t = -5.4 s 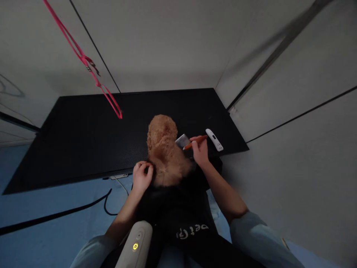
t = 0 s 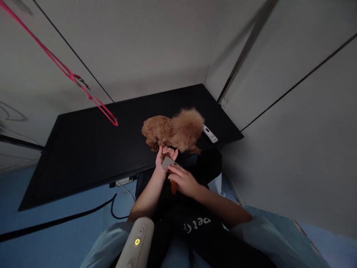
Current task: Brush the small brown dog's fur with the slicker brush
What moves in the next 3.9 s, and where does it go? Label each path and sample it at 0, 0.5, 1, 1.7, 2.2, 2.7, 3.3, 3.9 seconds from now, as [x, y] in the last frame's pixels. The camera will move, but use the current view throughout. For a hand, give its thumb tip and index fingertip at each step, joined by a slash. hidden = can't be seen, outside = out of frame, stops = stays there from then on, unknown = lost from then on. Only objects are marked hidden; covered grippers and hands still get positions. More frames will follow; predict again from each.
slicker brush with orange handle: [170, 171] [182, 153] [179, 152] [182, 153] [176, 169] [175, 177] [184, 160] [176, 164]
right hand: [175, 183]/[170, 182] [181, 149]/[181, 152] [181, 151]/[180, 154] [188, 148]/[187, 150] [178, 161]/[177, 163] [177, 171]/[177, 173] [187, 157]/[186, 159] [181, 155]/[181, 157]

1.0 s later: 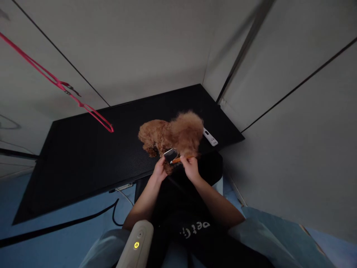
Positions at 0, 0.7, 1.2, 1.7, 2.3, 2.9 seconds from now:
slicker brush with orange handle: [176, 158] [179, 159] [174, 176] [173, 185] [182, 166] [174, 171]
left hand: [165, 154]/[170, 153] [163, 151]/[170, 152] [172, 151]/[174, 156] unknown
right hand: [178, 156]/[177, 160] [185, 153]/[185, 154] [175, 168]/[174, 169] [175, 179]/[175, 180] [185, 163]/[184, 164] [179, 160]/[179, 162]

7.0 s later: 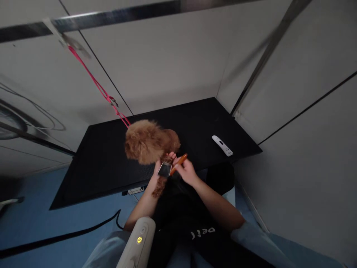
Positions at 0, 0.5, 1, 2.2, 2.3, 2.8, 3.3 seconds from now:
slicker brush with orange handle: [171, 167] [166, 167] [171, 157] [176, 143] [175, 146] [187, 135] [184, 151]
small brown dog: [152, 143] [146, 150] [140, 156] [135, 150] [137, 150] [136, 148] [138, 141]
right hand: [178, 162]/[178, 162] [175, 157]/[175, 156] [180, 148]/[180, 150] [177, 139]/[178, 141] [176, 142]/[176, 143] [182, 140]/[183, 140] [183, 155]/[184, 154]

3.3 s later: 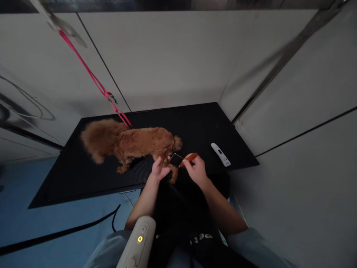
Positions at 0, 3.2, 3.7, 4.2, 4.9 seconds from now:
slicker brush with orange handle: [182, 160] [171, 172] [176, 166] [168, 166] [177, 176]
right hand: [181, 165]/[181, 164] [165, 179]/[165, 176] [168, 178]/[167, 175] [170, 175]/[168, 161] [180, 178]/[176, 170]

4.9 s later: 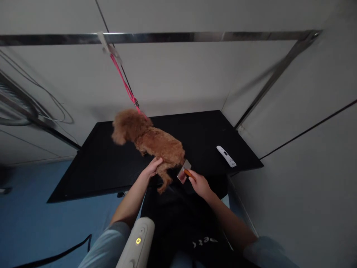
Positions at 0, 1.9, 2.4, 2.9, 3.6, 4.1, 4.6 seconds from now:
slicker brush with orange handle: [186, 173] [162, 162] [175, 160] [179, 159] [196, 155] [193, 170] [180, 178]
small brown dog: [151, 141] [163, 134] [165, 136] [163, 138] [168, 139] [172, 142] [168, 138]
left hand: [164, 158]/[168, 157] [154, 134]/[150, 145] [158, 139]/[154, 150] [154, 152]/[155, 155] [170, 155]/[172, 155] [176, 155]/[181, 157] [165, 145]/[169, 153]
right hand: [189, 174]/[186, 167] [167, 169]/[165, 164] [178, 165]/[177, 163] [174, 157]/[175, 162] [192, 154]/[192, 158] [192, 176]/[192, 178] [176, 175]/[176, 174]

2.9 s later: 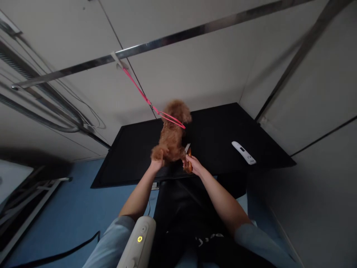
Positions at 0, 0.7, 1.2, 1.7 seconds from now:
slicker brush with orange handle: [189, 155] [206, 151] [204, 166] [191, 174]
small brown dog: [171, 136] [178, 136] [181, 139] [177, 135]
left hand: [163, 148]/[165, 151] [181, 152]/[183, 152] [185, 151]/[190, 153] [175, 142]/[178, 150]
right hand: [184, 153]/[185, 159] [201, 150]/[202, 155] [203, 173]/[203, 175] [186, 170]/[187, 170]

